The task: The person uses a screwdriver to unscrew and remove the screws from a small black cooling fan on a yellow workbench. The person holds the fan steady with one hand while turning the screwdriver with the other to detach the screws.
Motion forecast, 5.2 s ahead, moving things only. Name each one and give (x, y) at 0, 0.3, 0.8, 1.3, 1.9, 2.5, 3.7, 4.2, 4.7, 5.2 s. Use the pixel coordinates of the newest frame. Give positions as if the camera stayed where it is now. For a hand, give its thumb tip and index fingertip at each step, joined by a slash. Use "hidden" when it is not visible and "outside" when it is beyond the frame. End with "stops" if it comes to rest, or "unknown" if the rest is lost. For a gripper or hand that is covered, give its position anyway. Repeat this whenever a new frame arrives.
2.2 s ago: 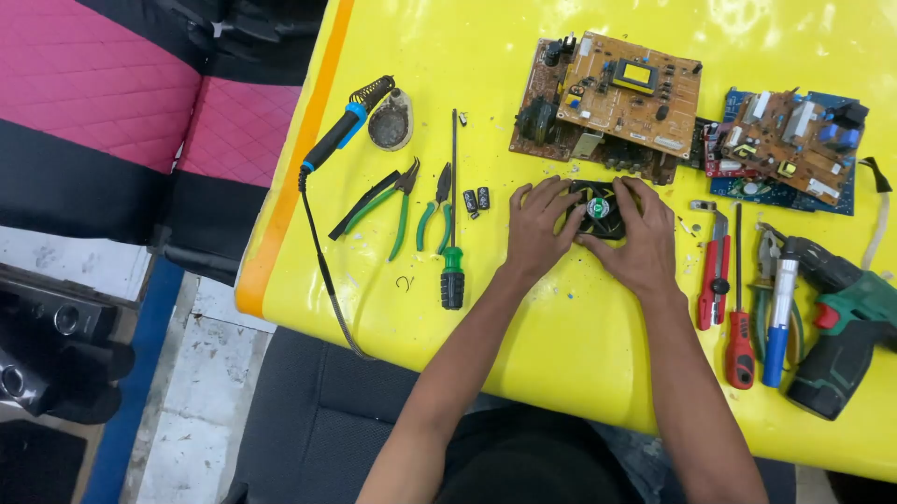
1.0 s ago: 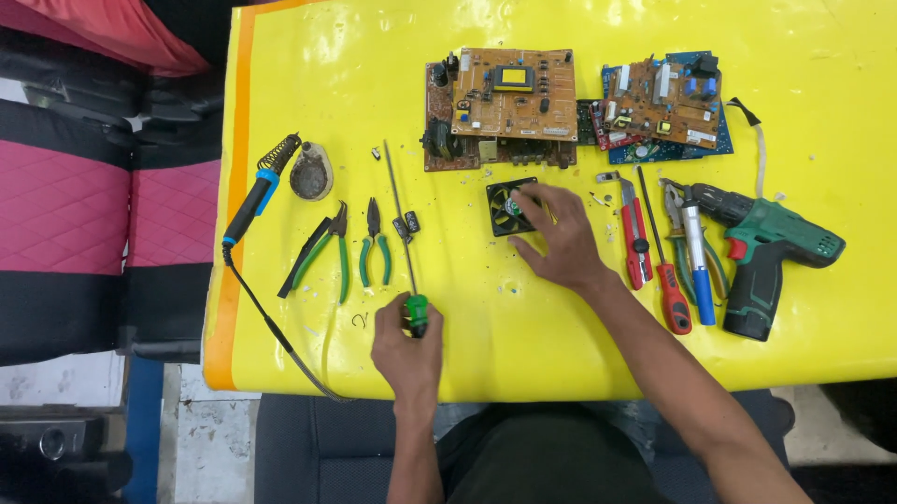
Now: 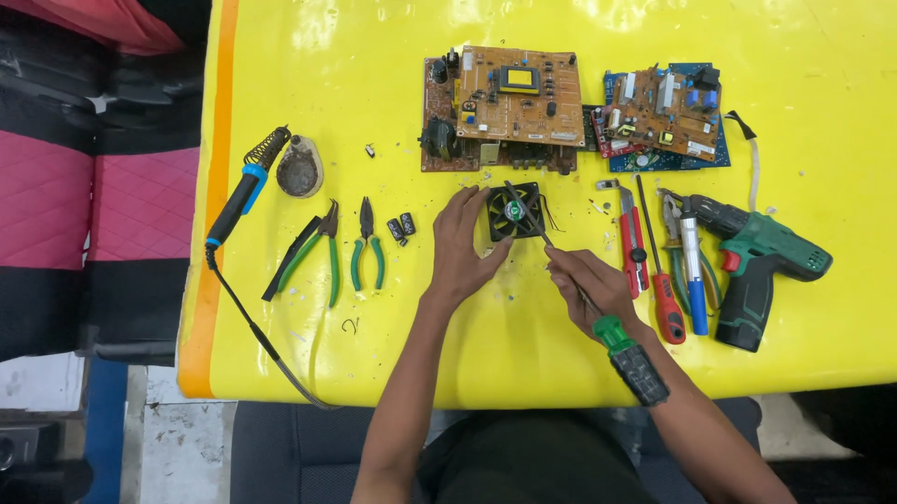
long screwdriver with green and black handle: (577, 288) (572, 289) (560, 283) (563, 275) (576, 267) (585, 244) (580, 246) (593, 224) (586, 235) (592, 235)
left hand: (509, 237)/(488, 187) (529, 248)/(486, 176) (519, 242)/(490, 184) (517, 245)/(490, 183) (515, 246)/(482, 180) (516, 242)/(488, 183) stops
right hand: (553, 275)/(543, 252) (541, 280)/(535, 260) (534, 271)/(528, 254) (528, 254)/(521, 248) (537, 242)/(524, 239) (529, 224)/(519, 224) (531, 224)/(525, 227) (546, 208)/(536, 215) (537, 214)/(529, 217) (535, 205)/(540, 214)

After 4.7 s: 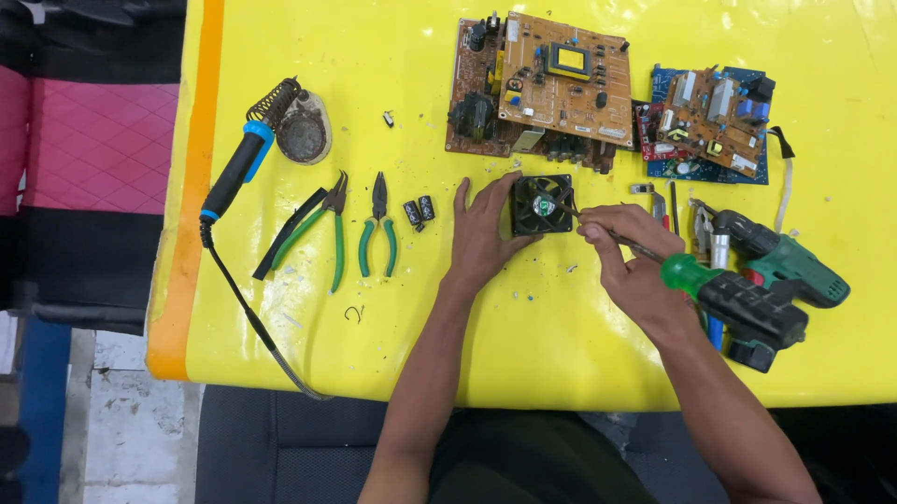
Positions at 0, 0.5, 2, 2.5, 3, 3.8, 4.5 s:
long screwdriver with green and black handle: (641, 249) (646, 249) (665, 250) (679, 279) (669, 279) (675, 266) (687, 263)
left hand: (541, 235)/(521, 171) (541, 235)/(521, 171) (542, 236)/(522, 172) (545, 232)/(524, 197) (548, 240)/(519, 206) (550, 243)/(517, 200) (549, 241)/(522, 194)
right hand: (590, 220)/(579, 222) (589, 211)/(587, 218) (610, 223)/(596, 225) (639, 244)/(623, 248) (640, 247)/(628, 250) (635, 245)/(622, 260) (638, 238)/(626, 251)

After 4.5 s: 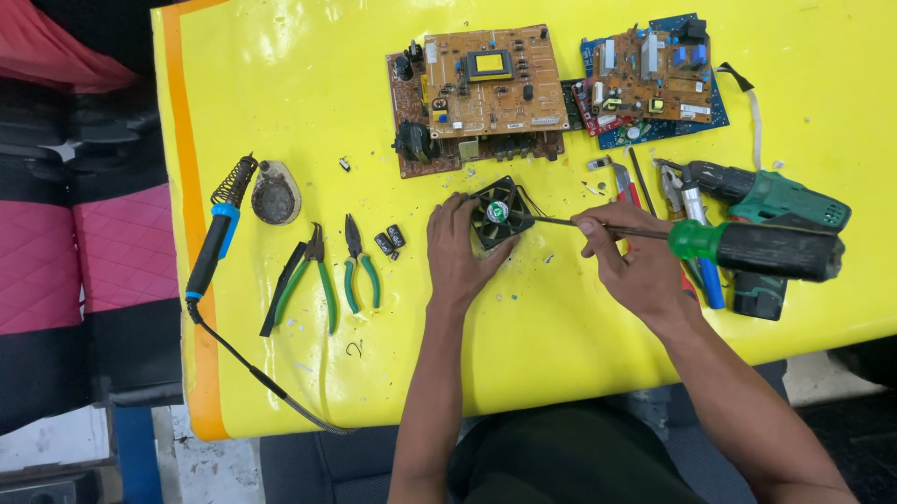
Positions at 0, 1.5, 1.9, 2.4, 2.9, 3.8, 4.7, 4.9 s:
long screwdriver with green and black handle: (638, 232) (616, 244) (615, 244) (624, 247) (617, 252) (728, 276) (660, 258) (639, 246)
small black cooling fan: (498, 211) (492, 207) (492, 206) (493, 206) (491, 205) (501, 232) (508, 208) (507, 207)
left hand: (517, 239)/(477, 202) (507, 232)/(484, 203) (509, 231)/(484, 199) (509, 230)/(487, 200) (508, 230)/(478, 197) (476, 212)/(494, 233) (527, 229)/(495, 191) (526, 230)/(481, 181)
right hand: (584, 219)/(578, 234) (568, 225)/(557, 234) (567, 225)/(558, 233) (581, 227)/(571, 233) (571, 233)/(563, 240) (689, 250)/(664, 246) (613, 235)/(600, 235) (590, 225)/(581, 228)

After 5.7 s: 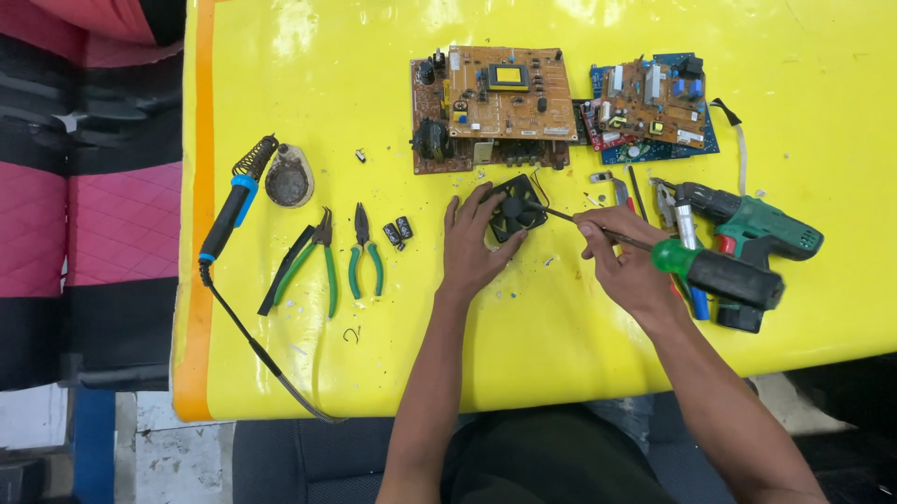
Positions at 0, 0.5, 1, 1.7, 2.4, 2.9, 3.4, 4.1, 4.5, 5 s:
long screwdriver with green and black handle: (628, 239) (626, 234) (643, 232) (647, 232) (624, 228) (603, 263) (626, 259) (615, 249) (636, 245) (615, 249)
left hand: (525, 232)/(504, 194) (521, 232)/(490, 183) (522, 234)/(498, 189) (522, 234)/(496, 188) (521, 234)/(512, 205) (517, 231)/(503, 197) (518, 231)/(491, 189) (520, 232)/(474, 180) (520, 231)/(487, 188) (519, 231)/(488, 190)
right hand: (586, 220)/(575, 224) (587, 216)/(575, 223) (596, 213)/(584, 215) (603, 212)/(589, 217) (580, 218)/(562, 217) (541, 248)/(535, 238) (559, 230)/(557, 229) (546, 223)/(541, 228) (576, 216)/(572, 219) (563, 211)/(559, 215)

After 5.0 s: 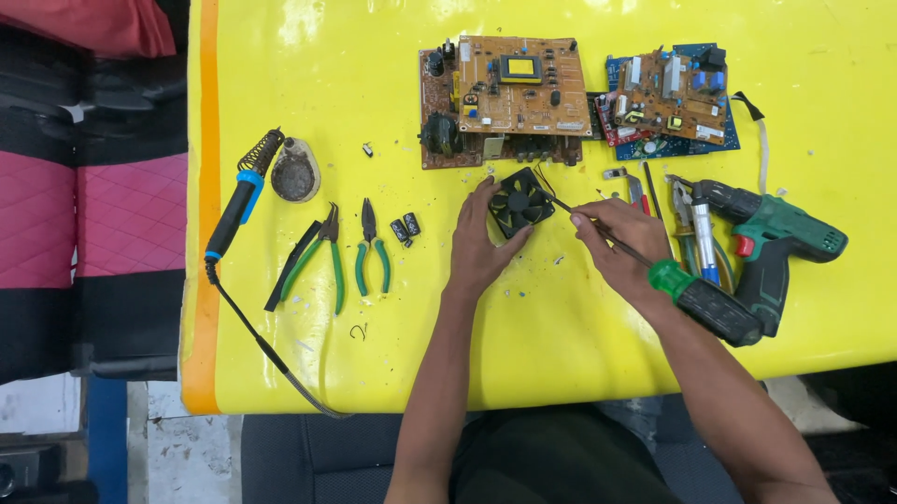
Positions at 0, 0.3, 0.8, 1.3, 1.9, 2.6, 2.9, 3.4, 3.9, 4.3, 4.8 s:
long screwdriver with green and black handle: (631, 252) (691, 252) (654, 249) (643, 241) (667, 253) (685, 262) (688, 261) (679, 261) (665, 263) (661, 263) (639, 243)
right hand: (577, 212)/(573, 216) (621, 210)/(613, 216) (589, 219)/(588, 220) (573, 214)/(566, 216) (604, 228)/(596, 229) (618, 232)/(609, 232) (621, 234)/(612, 232) (616, 234)/(606, 231) (603, 237)/(595, 234) (599, 236)/(591, 232) (586, 213)/(578, 211)

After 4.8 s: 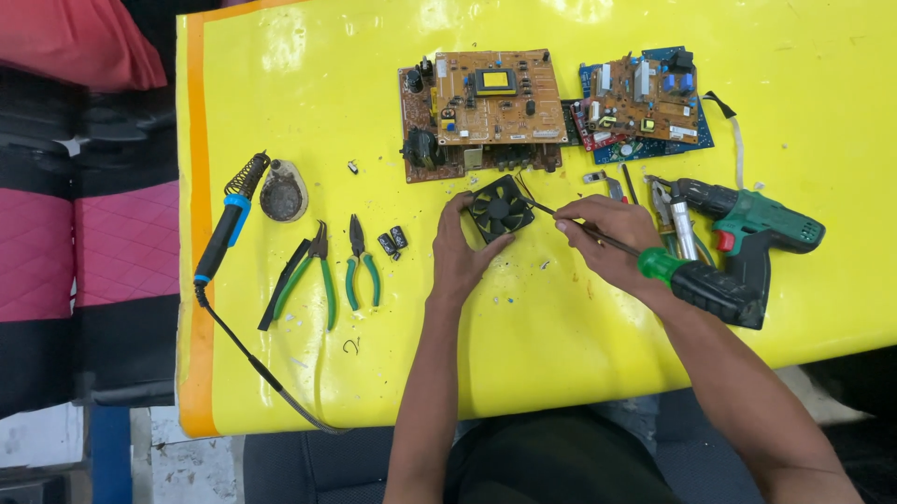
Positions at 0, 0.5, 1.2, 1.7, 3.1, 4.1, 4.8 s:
long screwdriver with green and black handle: (618, 245) (630, 241) (651, 233) (602, 229) (646, 231) (629, 257) (636, 267)
left hand: (510, 238)/(472, 202) (511, 236)/(488, 198) (515, 237)/(482, 192) (514, 238)/(483, 204) (510, 239)/(477, 190) (511, 235)/(485, 205) (511, 236)/(488, 212)
right hand: (565, 218)/(558, 217) (576, 217)/(567, 218) (580, 220)/(569, 221) (547, 213)/(540, 210) (572, 224)/(560, 221) (572, 241)/(562, 241) (577, 235)/(570, 237)

